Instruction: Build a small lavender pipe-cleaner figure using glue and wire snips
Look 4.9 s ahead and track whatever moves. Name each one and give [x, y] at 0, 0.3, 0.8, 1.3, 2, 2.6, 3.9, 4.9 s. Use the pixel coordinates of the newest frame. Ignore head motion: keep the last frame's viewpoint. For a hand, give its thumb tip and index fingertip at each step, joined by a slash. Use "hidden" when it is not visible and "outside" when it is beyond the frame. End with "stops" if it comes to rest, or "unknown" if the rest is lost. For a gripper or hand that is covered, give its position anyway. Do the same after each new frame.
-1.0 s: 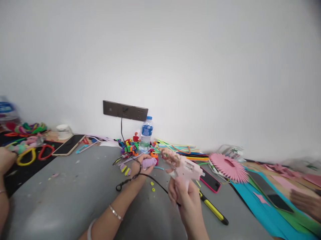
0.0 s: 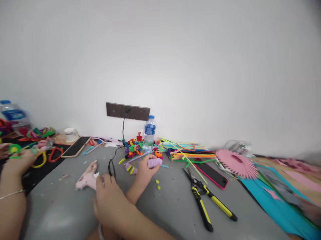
black and yellow wire snips: [199, 187] [199, 187] [201, 188] [208, 183] [190, 173] [184, 172] [180, 171] [179, 170]
left hand: [149, 155]/[147, 149] [159, 164]/[156, 160] [161, 166]/[158, 163] [161, 166]/[159, 163] [159, 165]/[157, 161] stops
right hand: [95, 200]/[98, 177] [170, 183]/[167, 183] [197, 197]/[201, 202] [205, 192]/[202, 196] [179, 177]/[180, 187] [177, 179]/[174, 182] [176, 178]/[182, 193] [176, 177]/[183, 195]

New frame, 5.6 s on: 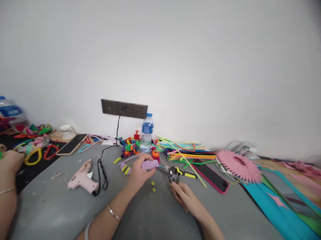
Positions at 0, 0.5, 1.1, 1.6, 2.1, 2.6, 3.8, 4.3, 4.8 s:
left hand: [153, 169]/[152, 163] [153, 163]/[149, 160] [155, 167]/[153, 163] [156, 167]/[153, 163] [156, 167]/[153, 163] [155, 167]/[152, 163] [150, 159]/[150, 162] stops

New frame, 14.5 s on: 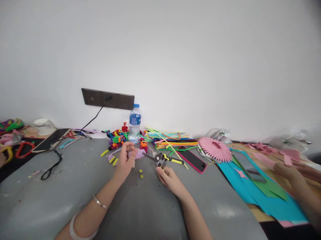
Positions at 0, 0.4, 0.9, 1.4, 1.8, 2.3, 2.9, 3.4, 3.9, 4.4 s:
lavender pipe-cleaner figure: [139, 154] [139, 154] [140, 153] [145, 161] stops
black and yellow wire snips: [160, 159] [161, 159] [160, 160] [166, 170] [167, 173] stops
left hand: [136, 149]/[134, 146] [136, 149]/[134, 146] [138, 149]/[136, 148] [146, 155]/[142, 160] [147, 156]/[142, 160] [146, 156]/[143, 159] [147, 156]/[143, 156] stops
right hand: [157, 166]/[163, 181] [157, 166]/[163, 180] [156, 166]/[159, 178] [161, 177]/[168, 193] [164, 185]/[170, 194] [194, 158]/[192, 155] [198, 159]/[195, 155] [193, 153]/[186, 148] [193, 150]/[187, 144] [182, 164]/[177, 164]

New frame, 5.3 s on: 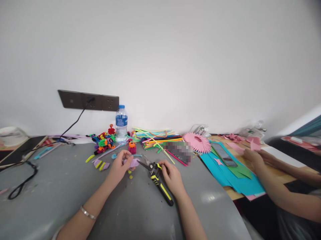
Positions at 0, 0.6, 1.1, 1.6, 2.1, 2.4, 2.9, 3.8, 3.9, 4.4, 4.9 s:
lavender pipe-cleaner figure: [134, 163] [134, 163] [134, 162] [134, 163] [133, 161] [132, 159] [133, 160] [131, 160] [132, 160] [134, 160] [132, 156]
black and yellow wire snips: [155, 171] [155, 171] [155, 171] [155, 171] [156, 172] [156, 171] [156, 171] [163, 170] [165, 167] [165, 168] [161, 168]
left hand: [134, 157]/[131, 157] [135, 157]/[131, 157] [134, 157]/[131, 157] [134, 157]/[131, 158] [134, 157]/[131, 159] [137, 163]/[133, 157] [137, 164]/[134, 156] [136, 162]/[135, 159] [136, 162]/[135, 158] [137, 163]/[135, 154] [133, 156]/[133, 152]
right hand: [163, 165]/[158, 166] [163, 165]/[158, 167] [163, 165]/[158, 166] [158, 167]/[158, 165] [154, 186]/[159, 162] [158, 181]/[158, 162] [157, 181]/[159, 163] [163, 180]/[173, 159] [166, 179]/[176, 158] [166, 179]/[170, 160] [161, 174]/[164, 162]

